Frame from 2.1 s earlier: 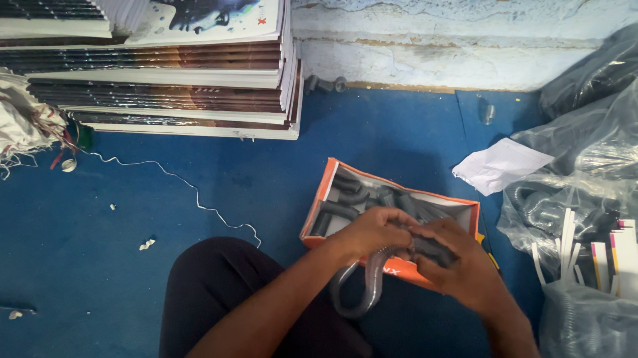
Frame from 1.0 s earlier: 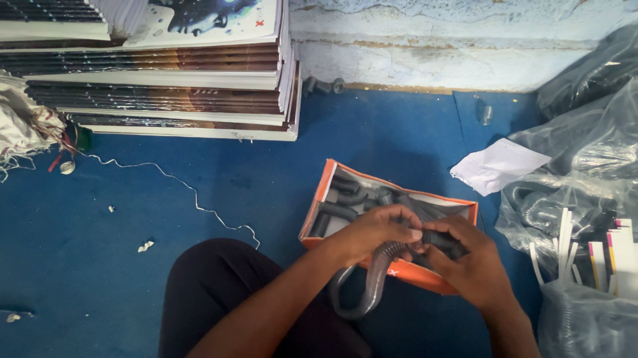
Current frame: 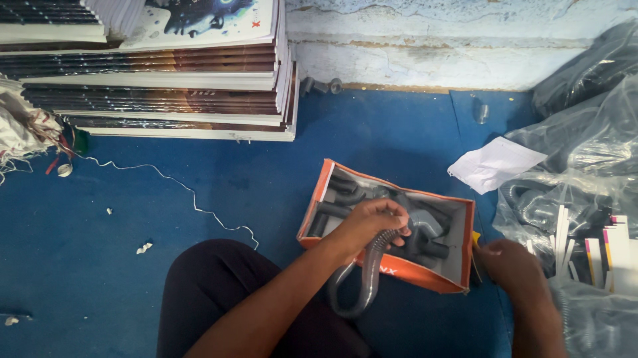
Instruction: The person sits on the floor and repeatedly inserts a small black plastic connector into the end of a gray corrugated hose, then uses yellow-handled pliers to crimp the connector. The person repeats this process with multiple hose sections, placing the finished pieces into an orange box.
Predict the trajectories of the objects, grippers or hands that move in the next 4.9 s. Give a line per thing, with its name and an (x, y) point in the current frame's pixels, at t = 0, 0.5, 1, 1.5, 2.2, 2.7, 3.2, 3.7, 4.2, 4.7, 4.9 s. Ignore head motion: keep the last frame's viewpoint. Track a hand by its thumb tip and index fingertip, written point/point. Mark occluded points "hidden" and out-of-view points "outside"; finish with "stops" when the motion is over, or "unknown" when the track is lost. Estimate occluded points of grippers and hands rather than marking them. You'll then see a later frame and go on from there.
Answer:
yellow-handled pliers: (476, 249) (475, 245) (475, 245) (489, 223) (435, 230) (428, 233) (424, 238) (419, 240) (442, 228) (490, 230) (481, 241)
left hand: (404, 220)/(407, 219) (401, 217)/(404, 219) (399, 215)/(403, 216) (394, 208)/(397, 206) (393, 206)/(397, 204) (396, 209)/(401, 207) (398, 212)/(399, 213) (394, 215)/(399, 216) (388, 214)/(384, 218) (383, 194)/(385, 207) (374, 180)/(390, 206)
right hand: (480, 245)/(485, 251) (468, 263)/(476, 262) (470, 248)/(476, 257) (482, 233)/(486, 245) (436, 252)/(446, 229) (433, 251)/(441, 234) (425, 254)/(443, 234) (422, 252)/(429, 242) (437, 243)/(449, 230) (478, 234)/(492, 248) (464, 245)/(498, 251)

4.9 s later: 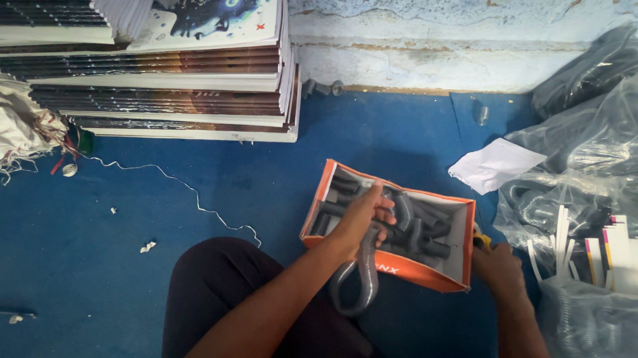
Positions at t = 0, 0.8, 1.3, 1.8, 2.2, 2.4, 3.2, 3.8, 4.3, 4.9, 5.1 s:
gray corrugated hose: (368, 282) (372, 283) (373, 285) (375, 261) (363, 257) (361, 256) (361, 258) stops
yellow-handled pliers: (481, 242) (483, 251) (484, 261) stops
left hand: (377, 181)/(392, 206) (367, 172)/(396, 200) (364, 170)/(392, 189) (426, 251)/(428, 225) (414, 236)/(415, 213) (409, 227)/(412, 211) (419, 228)/(415, 212) (415, 224)/(414, 218) (408, 224)/(408, 220) (413, 225)/(409, 223) (414, 223)/(411, 224)
right hand: (465, 246)/(498, 252) (436, 228)/(439, 224) (381, 265)/(384, 260) (438, 221)/(433, 222) (418, 229)/(414, 239) (434, 226)/(441, 214) (427, 235)/(421, 227) (441, 224)/(432, 221) (426, 231)/(422, 227) (425, 234)/(425, 229) (436, 226)/(434, 222)

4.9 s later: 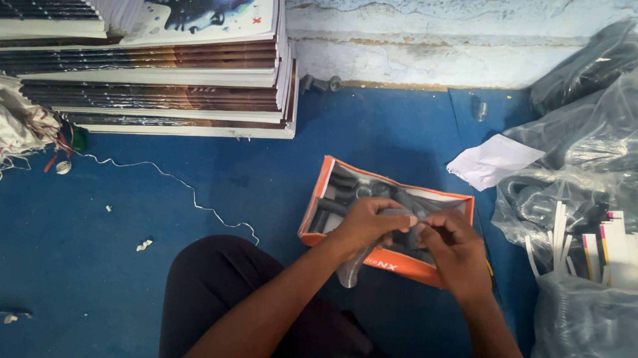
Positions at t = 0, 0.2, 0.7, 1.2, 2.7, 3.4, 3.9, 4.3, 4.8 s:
left hand: (412, 221)/(408, 220) (413, 219)/(410, 221) (405, 221)/(406, 224) (406, 226)/(405, 229) (418, 232)/(416, 235) (414, 226)/(412, 229) (418, 233)/(416, 234) (417, 223)/(420, 226) (414, 230)/(412, 230)
right hand: (424, 230)/(424, 226) (435, 222)/(433, 219) (417, 233)/(421, 226) (408, 241)/(410, 218) (423, 244)/(422, 224) (427, 244)/(423, 219) (421, 245)/(420, 222) (437, 239)/(436, 218) (420, 247)/(416, 216)

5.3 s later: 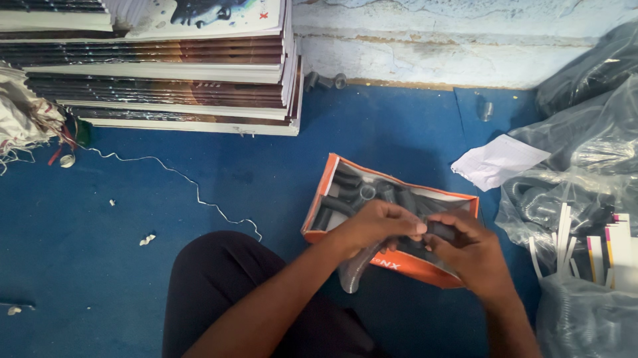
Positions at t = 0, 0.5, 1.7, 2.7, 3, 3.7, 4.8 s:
right hand: (430, 243)/(430, 219) (431, 242)/(429, 218) (435, 239)/(434, 218) (431, 241)/(433, 222) (438, 239)/(439, 223) (416, 243)/(416, 221) (420, 246)/(419, 220)

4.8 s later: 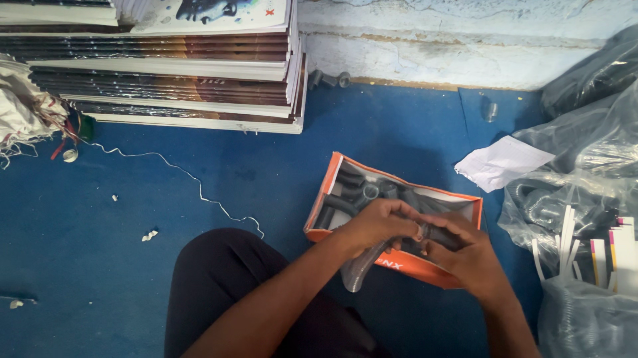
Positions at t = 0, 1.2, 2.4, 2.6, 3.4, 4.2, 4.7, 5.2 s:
gray corrugated hose: (363, 261) (364, 261) (372, 267) (372, 267) (381, 264) stops
right hand: (425, 246)/(423, 220) (427, 244)/(425, 219) (430, 241)/(431, 221) (429, 247)/(425, 224) (439, 240)/(442, 222) (419, 245)/(420, 222) (440, 240)/(441, 221) (430, 246)/(428, 222)

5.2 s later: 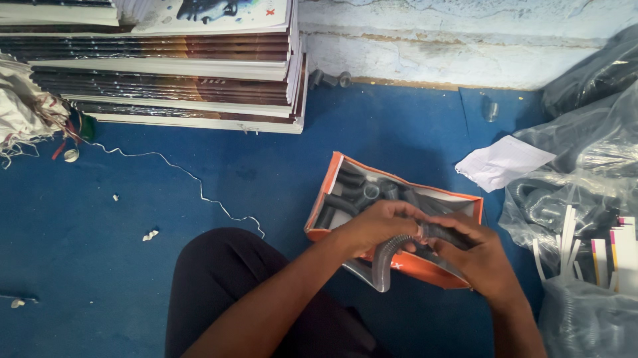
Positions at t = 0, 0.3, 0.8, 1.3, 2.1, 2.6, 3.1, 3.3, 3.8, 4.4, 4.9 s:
yellow-handled pliers: hidden hidden hidden hidden (484, 248) (483, 246) (503, 218) (492, 214) (446, 227) (438, 233) (428, 234)
left hand: (420, 231)/(425, 221) (418, 236)/(422, 222) (424, 227)/(424, 220) (418, 220)/(420, 217) (412, 208)/(413, 211) (410, 208)/(410, 209) stops
right hand: (431, 246)/(428, 222) (421, 249)/(420, 225) (435, 239)/(436, 221) (439, 234)/(439, 211) (476, 259)/(481, 266) (480, 257)/(485, 266) (492, 234)/(496, 254) (490, 235)/(492, 232) (455, 256)/(456, 230) (444, 259)/(449, 237) (421, 249)/(439, 244)

